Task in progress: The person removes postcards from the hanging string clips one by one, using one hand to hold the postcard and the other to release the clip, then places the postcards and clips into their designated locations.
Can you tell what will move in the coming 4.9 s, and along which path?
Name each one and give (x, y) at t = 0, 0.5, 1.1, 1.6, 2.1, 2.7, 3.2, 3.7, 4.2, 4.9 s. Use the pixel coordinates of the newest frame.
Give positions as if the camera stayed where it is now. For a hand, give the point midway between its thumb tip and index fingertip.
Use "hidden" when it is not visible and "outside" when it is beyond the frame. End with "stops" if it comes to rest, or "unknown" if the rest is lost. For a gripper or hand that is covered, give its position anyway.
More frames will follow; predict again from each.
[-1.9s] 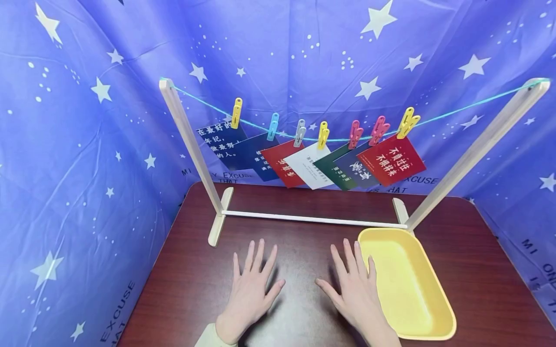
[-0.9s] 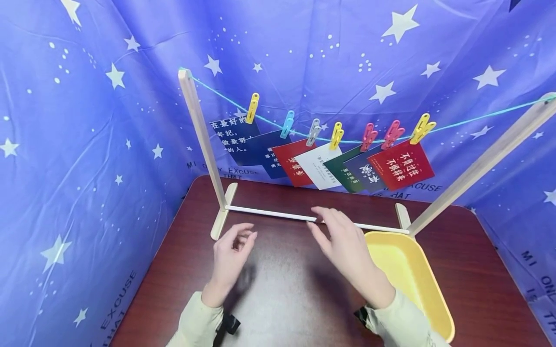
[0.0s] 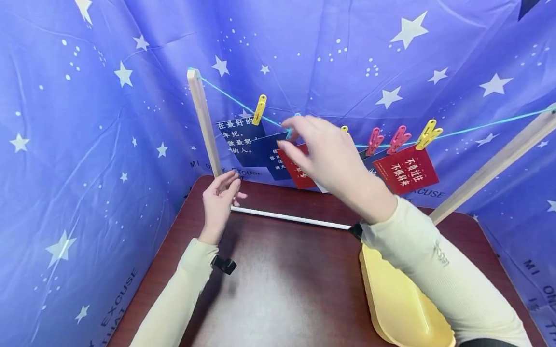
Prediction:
blue postcard with large white text: (243, 141) (243, 141) (241, 142) (242, 143) (243, 143) (241, 143) (239, 144) (234, 147) (231, 154) (241, 167)
yellow clothespin: (260, 110) (260, 110) (259, 111) (259, 110) (261, 111) (262, 109) (264, 106) (268, 106) (280, 109) (304, 121)
left hand: (243, 176) (244, 160) (245, 159) (245, 161) (244, 161) (243, 161) (239, 161) (234, 166) (228, 171) (236, 183)
right hand: (288, 136) (271, 103) (263, 102) (266, 104) (268, 103) (270, 99) (274, 97) (280, 95) (292, 100) (317, 113)

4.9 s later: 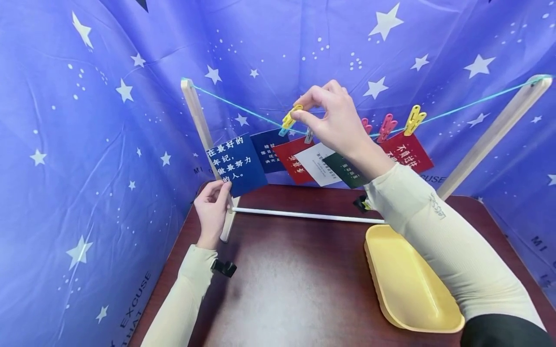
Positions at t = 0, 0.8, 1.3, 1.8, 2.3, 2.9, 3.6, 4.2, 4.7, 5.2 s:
blue postcard with large white text: (236, 167) (243, 172) (250, 175) (256, 177) (261, 180) (267, 186) (277, 193) (287, 201) (291, 206) (298, 215)
yellow clothespin: (291, 118) (312, 124) (328, 134) (341, 144) (349, 152) (354, 166) (367, 180) (368, 201) (371, 211) (375, 221)
left hand: (235, 183) (242, 191) (247, 193) (251, 196) (256, 198) (261, 204) (270, 209) (280, 216) (283, 221) (291, 228)
right hand: (303, 109) (324, 119) (340, 130) (353, 140) (360, 149) (364, 164) (377, 178) (376, 199) (378, 209) (383, 220)

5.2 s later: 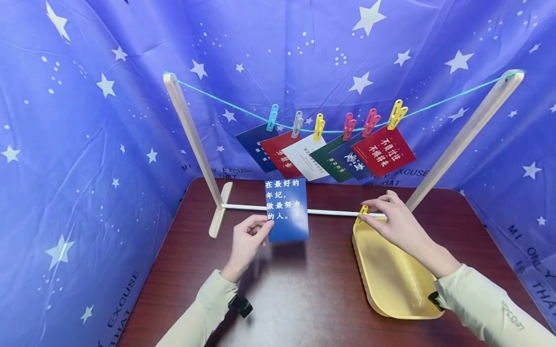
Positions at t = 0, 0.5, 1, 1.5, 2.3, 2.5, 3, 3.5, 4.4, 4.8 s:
blue postcard with large white text: (287, 210) (297, 224) (300, 232) (302, 242) (302, 258) (303, 260) stops
yellow clothespin: (361, 214) (363, 224) (369, 227) (373, 234) (375, 243) (374, 244) (374, 257) (377, 273) (377, 287) (377, 289)
left hand: (279, 223) (289, 235) (294, 241) (298, 251) (297, 263) (296, 264) (295, 270) stops
right hand: (369, 213) (371, 221) (376, 225) (380, 231) (381, 238) (381, 240) (379, 250) (382, 266) (382, 279) (382, 281)

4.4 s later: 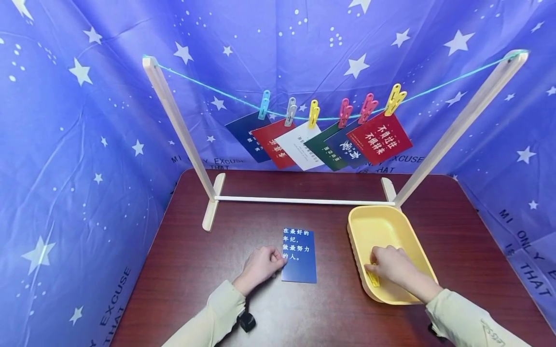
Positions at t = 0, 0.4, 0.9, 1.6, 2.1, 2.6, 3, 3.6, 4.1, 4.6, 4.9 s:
left hand: (291, 263) (290, 263) (288, 264) (286, 263) (272, 241) (269, 224) (268, 209) (260, 188) (255, 172) (252, 157) (251, 150)
right hand: (377, 267) (377, 269) (377, 271) (379, 263) (377, 260) (376, 239) (367, 220) (349, 188) (327, 158) (299, 134) (286, 118)

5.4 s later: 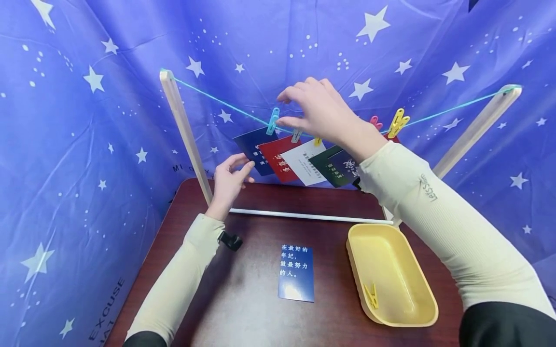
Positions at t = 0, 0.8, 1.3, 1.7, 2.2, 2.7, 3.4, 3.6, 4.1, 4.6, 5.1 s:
blue postcard with small centered text: (256, 150) (256, 150) (256, 153) (256, 153) (256, 152) (254, 151) (251, 152) (249, 152) (247, 152) (243, 153) (240, 154)
light blue clothespin: (273, 121) (273, 121) (274, 122) (275, 121) (279, 120) (279, 116) (285, 109) (287, 109) (294, 107) (306, 108) (319, 111)
left hand: (258, 159) (260, 163) (259, 165) (258, 165) (258, 166) (254, 166) (249, 166) (248, 167) (244, 167) (240, 168) (236, 170)
right hand: (285, 112) (278, 113) (281, 114) (285, 113) (290, 110) (293, 105) (301, 101) (305, 100) (314, 98) (327, 99) (340, 103)

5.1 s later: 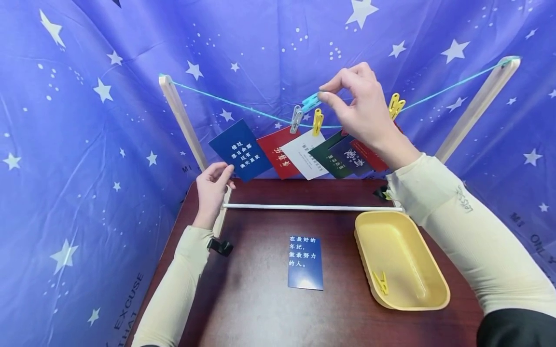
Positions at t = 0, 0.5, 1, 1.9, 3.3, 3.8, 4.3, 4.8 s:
blue postcard with small centered text: (240, 150) (239, 155) (239, 160) (253, 175) (266, 188) (269, 192) (273, 194) (278, 199)
light blue clothespin: (311, 102) (322, 108) (334, 121) (351, 143) (350, 164) (352, 165) (355, 168) (361, 176)
left hand: (238, 167) (235, 170) (235, 177) (248, 190) (259, 201) (263, 205) (266, 207) (269, 210)
right hand: (329, 92) (341, 98) (352, 114) (366, 141) (366, 168) (366, 169) (367, 170) (372, 178)

